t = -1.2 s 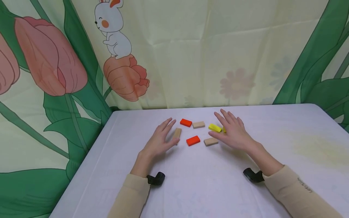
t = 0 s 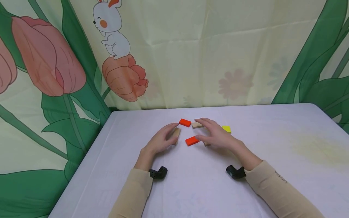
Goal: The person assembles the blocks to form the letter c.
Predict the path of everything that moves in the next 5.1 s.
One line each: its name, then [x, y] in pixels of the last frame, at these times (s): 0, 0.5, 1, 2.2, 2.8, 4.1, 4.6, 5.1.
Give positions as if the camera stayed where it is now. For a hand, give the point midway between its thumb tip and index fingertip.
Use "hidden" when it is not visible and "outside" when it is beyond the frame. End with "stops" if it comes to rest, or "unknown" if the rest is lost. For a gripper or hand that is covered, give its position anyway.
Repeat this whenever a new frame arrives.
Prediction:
plain wooden block: [176, 134] [176, 134] [176, 136] [177, 136] [180, 135] [186, 135] stops
red block: [192, 140] [192, 140] [192, 141] [192, 142] [194, 145] [191, 150] stops
left hand: [180, 131] [179, 132] [178, 134] [180, 135] [183, 135] [188, 135] unknown
right hand: [198, 129] [196, 133] [196, 138] [198, 142] [199, 146] [195, 155] stops

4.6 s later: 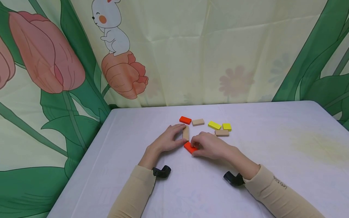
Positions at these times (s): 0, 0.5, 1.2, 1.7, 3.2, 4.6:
right hand: [195, 153] [194, 153] [193, 153] [193, 151] [208, 138] [212, 138]

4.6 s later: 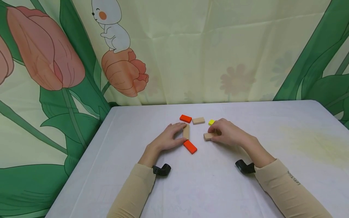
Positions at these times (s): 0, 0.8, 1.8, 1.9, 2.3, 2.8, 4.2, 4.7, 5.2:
plain wooden block: [209, 137] [209, 140] [206, 151] [206, 151] [205, 155] stops
right hand: [213, 137] [212, 140] [209, 151] [209, 152] [207, 156] [207, 157] [209, 152] [211, 151] [210, 155]

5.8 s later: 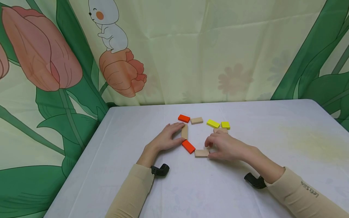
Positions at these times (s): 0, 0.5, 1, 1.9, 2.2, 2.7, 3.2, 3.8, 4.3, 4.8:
right hand: [210, 154] [209, 151] [210, 146] [216, 135] [218, 133] stops

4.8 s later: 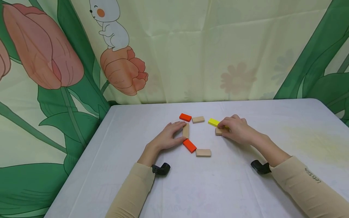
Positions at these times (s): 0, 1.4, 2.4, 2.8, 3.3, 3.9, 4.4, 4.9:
plain wooden block: [220, 131] [219, 139] [218, 145] [218, 145] [218, 145] [217, 150] stops
right hand: [222, 133] [221, 141] [220, 147] [222, 147] [222, 147] [222, 151] stops

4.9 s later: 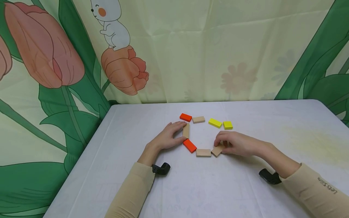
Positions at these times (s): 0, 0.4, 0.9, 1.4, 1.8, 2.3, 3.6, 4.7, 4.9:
right hand: [222, 151] [221, 151] [223, 146] [224, 138] [226, 133] [228, 128] [231, 125] stops

